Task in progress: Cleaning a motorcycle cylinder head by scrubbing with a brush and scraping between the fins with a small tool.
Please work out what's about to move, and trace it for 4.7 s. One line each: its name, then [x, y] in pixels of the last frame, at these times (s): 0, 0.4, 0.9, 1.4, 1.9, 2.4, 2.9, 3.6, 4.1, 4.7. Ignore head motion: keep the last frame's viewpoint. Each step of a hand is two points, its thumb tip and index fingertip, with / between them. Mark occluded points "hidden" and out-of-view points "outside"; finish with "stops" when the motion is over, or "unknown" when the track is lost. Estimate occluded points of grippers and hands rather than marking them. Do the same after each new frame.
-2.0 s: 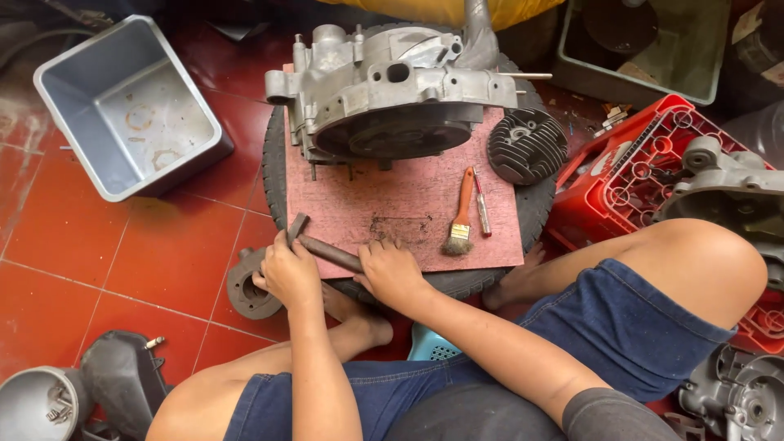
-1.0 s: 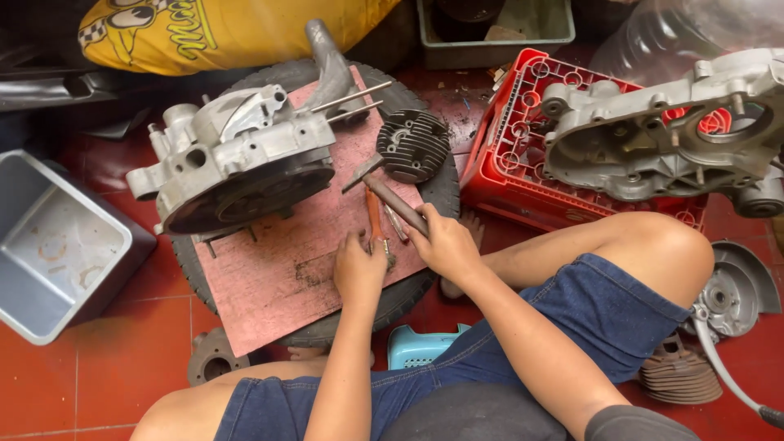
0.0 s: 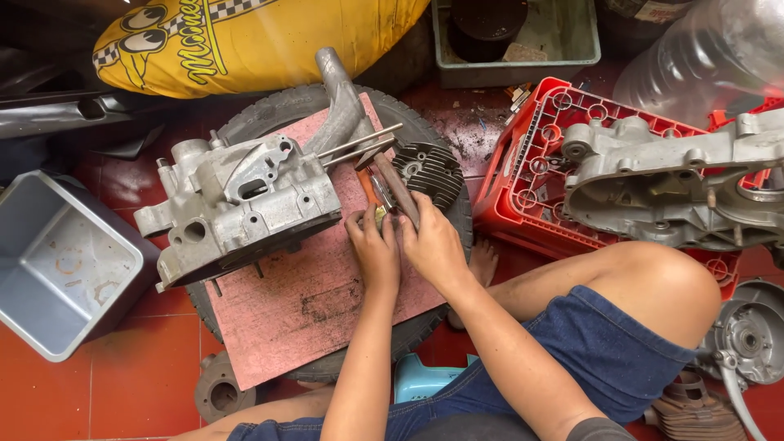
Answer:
hammer with brown handle: [394, 183] [366, 206] [296, 232] stops
orange-handled paintbrush: [372, 200] [285, 231] stops
rusty finned cylinder barrel: [224, 390] [224, 390] [224, 390] [217, 340] [219, 364] [135, 394] [260, 301] [283, 318] [284, 319] [297, 330]
left hand: [390, 219]/[377, 206] [343, 251]/[343, 242] [136, 369]/[132, 364] [194, 362]/[199, 376] [206, 384]/[197, 395] [111, 434]/[77, 437] [251, 329]/[221, 318] [249, 335]/[222, 327] [237, 314]/[232, 300] [240, 287]/[258, 282]
right hand: [402, 222]/[411, 195] [373, 243]/[389, 204] [173, 411]/[171, 382] [196, 354]/[226, 310] [199, 384]/[216, 342] [90, 440]/[142, 374] [238, 340]/[277, 298] [291, 323]/[327, 287] [317, 276]/[324, 261] [327, 268]/[326, 240]

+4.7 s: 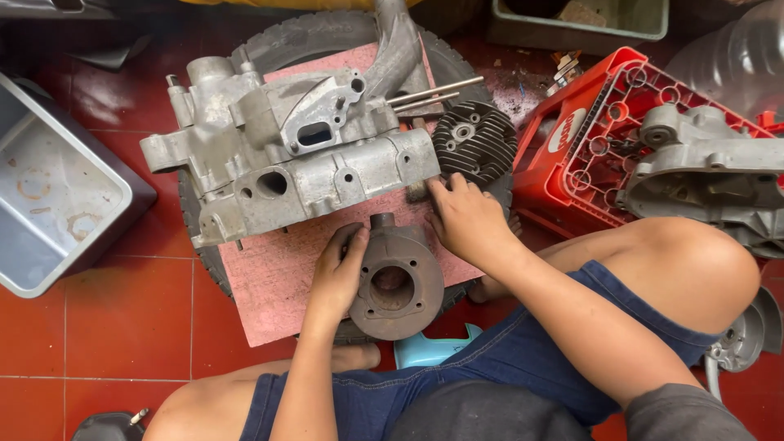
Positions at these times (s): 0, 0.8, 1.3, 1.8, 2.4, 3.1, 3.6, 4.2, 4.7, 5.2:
rusty finned cylinder barrel: [394, 279] [389, 277] [397, 272] [394, 266] [389, 270] [374, 286] [370, 274] [366, 287] [384, 273] [366, 278]
left hand: [363, 228]/[361, 225] [361, 231]/[357, 229] [358, 261]/[358, 230] [362, 253]/[359, 222] [343, 259]/[349, 231] [302, 252]/[320, 242] [326, 263]/[321, 234] [335, 275]/[322, 240] [356, 259]/[337, 238] [312, 255]/[323, 263]
right hand: [434, 217]/[435, 187] [407, 260]/[417, 239] [408, 307]/[425, 224] [408, 295]/[423, 215] [399, 307]/[413, 226] [402, 333]/[404, 275] [409, 251]/[408, 240] [391, 263]/[396, 285] [401, 271]/[424, 285] [383, 325]/[378, 314]

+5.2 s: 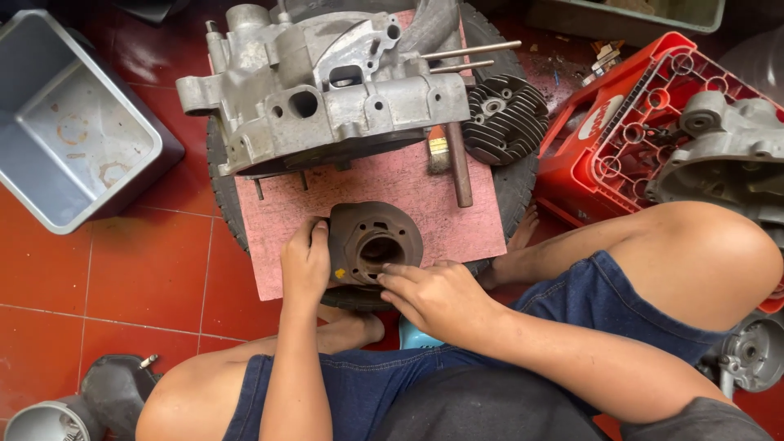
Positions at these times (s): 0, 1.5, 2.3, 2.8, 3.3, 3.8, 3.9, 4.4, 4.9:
orange-handled paintbrush: [437, 145] [434, 192] [402, 223] [384, 228] [378, 240] [377, 233] [375, 241] [380, 225] [385, 235]
left hand: [322, 221]/[333, 231] [371, 237]/[372, 231] [357, 229]/[374, 214] [348, 194]/[359, 193] [342, 180]/[363, 184] [344, 182]/[362, 185] [345, 182]/[364, 185] [348, 182]/[364, 184] [337, 224]/[358, 197]
right hand: [388, 292]/[384, 283] [454, 202]/[462, 180] [393, 225]/[386, 223] [377, 237]/[379, 221] [373, 243]/[374, 237] [369, 226]/[372, 225] [365, 246]/[369, 236] [375, 216]/[381, 215] [372, 246]/[370, 235]

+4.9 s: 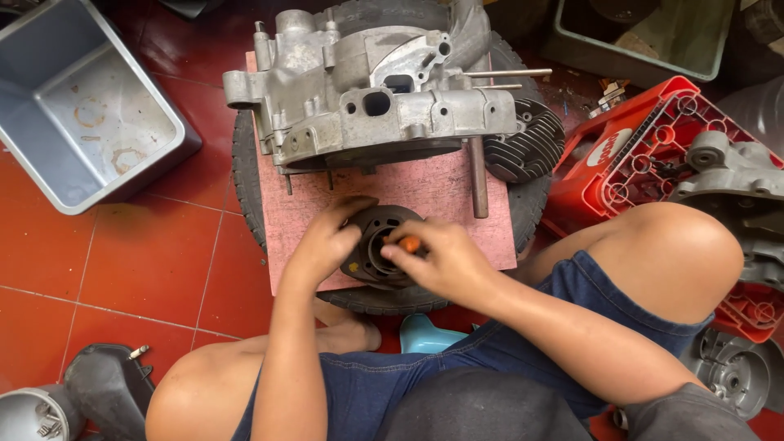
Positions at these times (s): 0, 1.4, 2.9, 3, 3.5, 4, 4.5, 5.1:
orange-handled paintbrush: [405, 244] [409, 239] [407, 236] [410, 230] [411, 223] [405, 238] [414, 228] [399, 239]
rusty finned cylinder barrel: [382, 246] [394, 252] [393, 234] stops
left hand: [354, 229]/[375, 205] [419, 272]/[398, 228] [411, 261]/[393, 208] [411, 257]/[388, 211] [412, 267]/[384, 200] [420, 251]/[383, 213] [426, 256]/[391, 217] [422, 268]/[394, 224]
right hand: [390, 253]/[389, 242] [401, 241]/[405, 231] [392, 246]/[394, 235] [391, 236]/[395, 226] [401, 223]/[407, 215] [389, 246]/[388, 235] [408, 220]/[413, 218] [382, 247]/[384, 235]

